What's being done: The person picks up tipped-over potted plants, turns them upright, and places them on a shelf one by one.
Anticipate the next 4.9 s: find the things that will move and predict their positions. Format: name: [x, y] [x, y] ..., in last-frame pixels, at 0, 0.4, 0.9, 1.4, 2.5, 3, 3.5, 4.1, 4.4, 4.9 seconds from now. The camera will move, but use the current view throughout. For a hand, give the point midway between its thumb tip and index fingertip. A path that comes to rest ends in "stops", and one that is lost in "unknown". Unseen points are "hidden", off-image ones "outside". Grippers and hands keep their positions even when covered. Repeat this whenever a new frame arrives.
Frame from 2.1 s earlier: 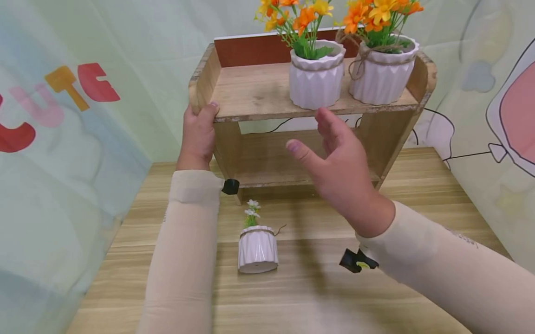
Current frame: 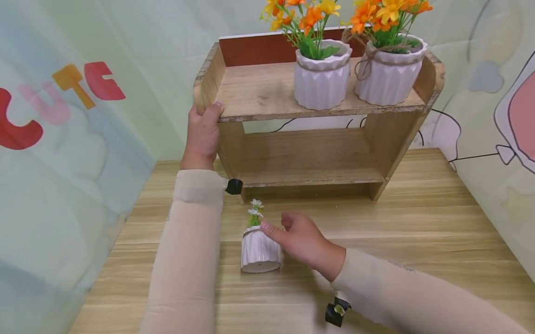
right hand: [263, 219] [260, 231] [255, 233] [251, 234] [249, 239] [256, 240] [257, 236] [258, 231] [258, 235] [259, 242]

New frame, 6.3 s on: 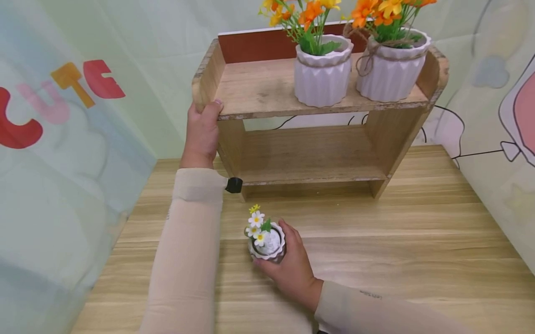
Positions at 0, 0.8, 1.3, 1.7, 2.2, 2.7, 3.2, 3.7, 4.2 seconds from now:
white ribbed pot with white daisies: [267, 244] [269, 247] [272, 240] [272, 225] [268, 206] [271, 188] [273, 170] [272, 154] [269, 136]
right hand: [257, 238] [258, 241] [257, 234] [258, 217] [254, 197] [259, 178] [258, 159] [256, 140] [252, 120]

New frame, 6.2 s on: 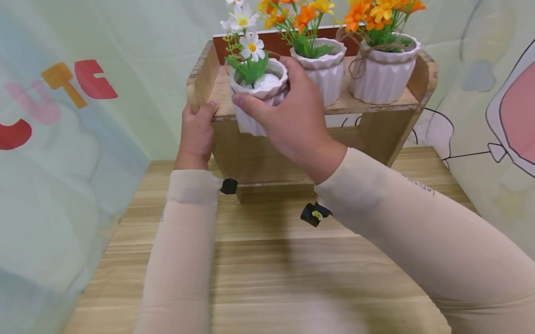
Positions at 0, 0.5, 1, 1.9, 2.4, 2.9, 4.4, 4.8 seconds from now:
white ribbed pot with white daisies: [260, 96] [256, 93] [254, 91] [250, 85] [247, 81] [246, 78] stops
right hand: [243, 78] [240, 77] [240, 76] [237, 68] [236, 63] [234, 61] [235, 58] unknown

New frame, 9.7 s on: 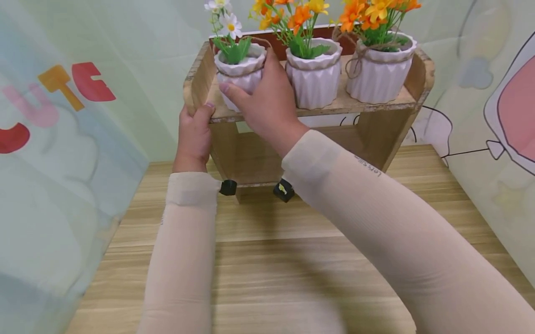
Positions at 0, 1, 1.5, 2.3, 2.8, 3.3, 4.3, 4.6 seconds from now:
right hand: [236, 66] [242, 78] [242, 85] [257, 101] [271, 120] [293, 140] [321, 178] [325, 182]

